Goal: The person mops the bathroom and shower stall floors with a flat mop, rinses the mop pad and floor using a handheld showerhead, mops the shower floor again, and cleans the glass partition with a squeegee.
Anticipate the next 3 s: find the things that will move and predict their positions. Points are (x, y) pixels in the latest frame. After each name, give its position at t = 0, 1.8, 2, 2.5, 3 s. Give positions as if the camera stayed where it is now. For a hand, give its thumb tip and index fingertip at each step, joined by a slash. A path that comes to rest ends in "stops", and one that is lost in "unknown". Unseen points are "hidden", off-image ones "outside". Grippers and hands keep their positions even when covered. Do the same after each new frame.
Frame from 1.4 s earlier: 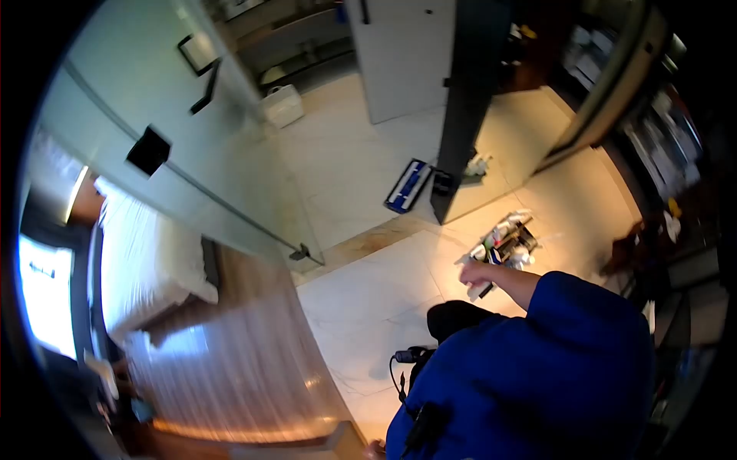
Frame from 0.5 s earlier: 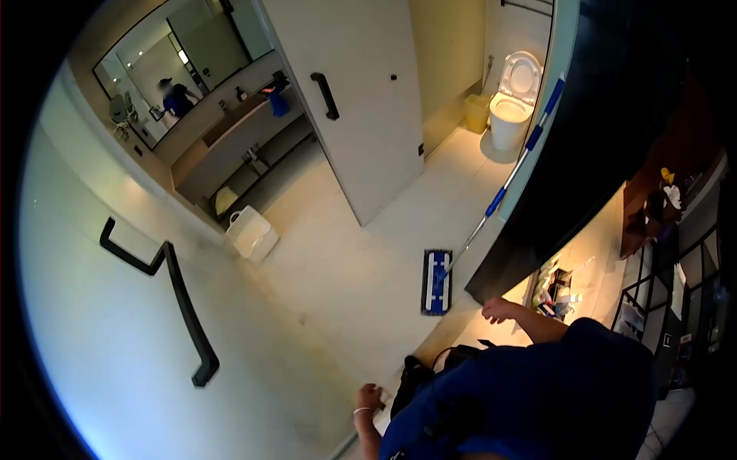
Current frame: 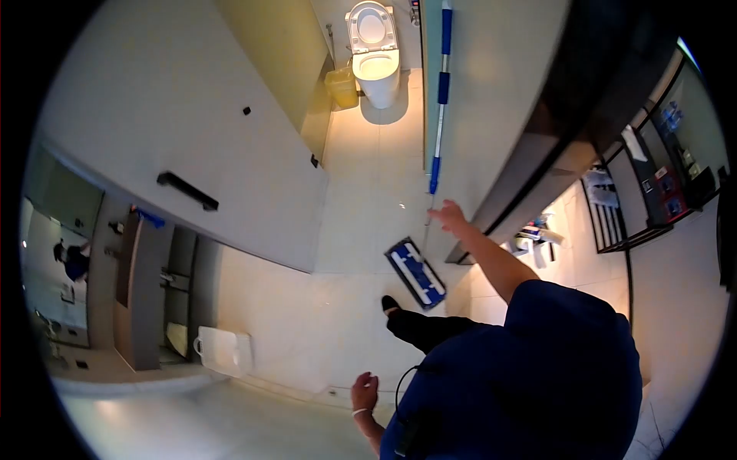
blue flat mop with long handle: (435, 175) (308, 178) (324, 184) (298, 228) (280, 283)
left hand: (373, 378)/(368, 375) (196, 190)/(204, 185) (254, 172)/(251, 172) (177, 188)/(173, 185) (143, 226)/(147, 220)
right hand: (430, 212)/(443, 202) (306, 193)/(306, 189) (327, 185)/(327, 180) (304, 231)/(303, 223) (291, 291)/(295, 288)

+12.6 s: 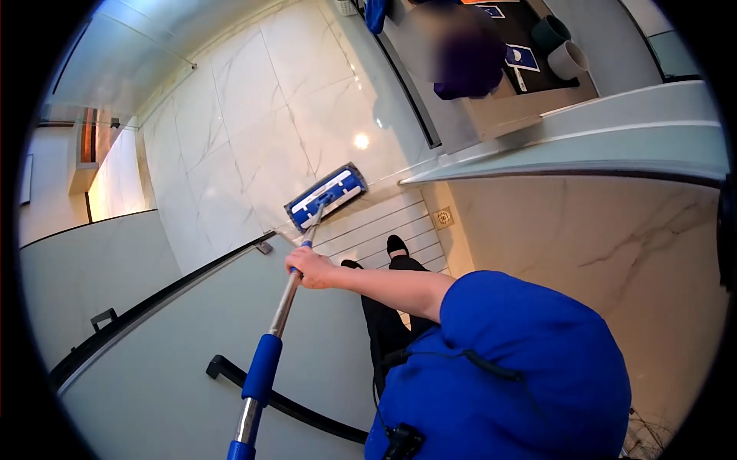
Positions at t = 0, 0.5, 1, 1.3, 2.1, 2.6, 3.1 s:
blue flat mop with long handle: hidden (339, 315) (313, 293) (347, 299) (492, 296) (524, 301) (521, 346)
frosted glass shower door with black handle: (219, 356) (219, 356) (219, 356) outside outside outside outside

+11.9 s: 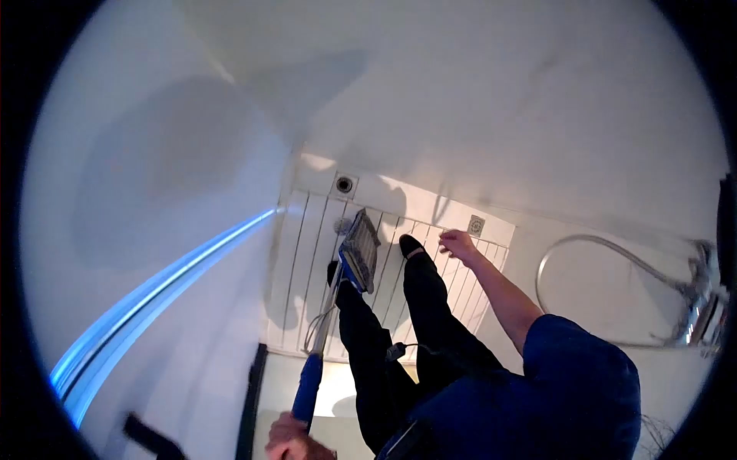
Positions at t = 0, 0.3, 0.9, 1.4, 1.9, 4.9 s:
blue flat mop with long handle: (325, 322) (373, 393) (187, 102) (179, 73) stops
left hand: (283, 442)/(296, 438) (351, 402)/(341, 404) unknown
right hand: (440, 241)/(439, 239) (510, 325)/(507, 321) unknown

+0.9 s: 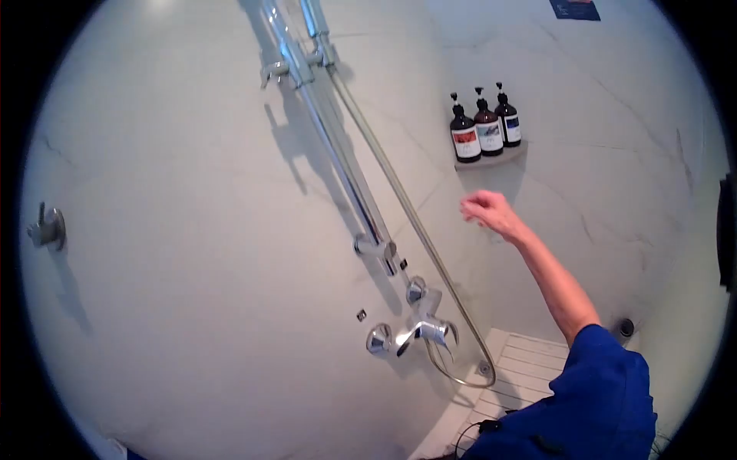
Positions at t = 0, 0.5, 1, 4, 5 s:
chrome handheld showerhead with hose: (313, 17) (319, 22) (475, 17) (595, 329) (617, 375)

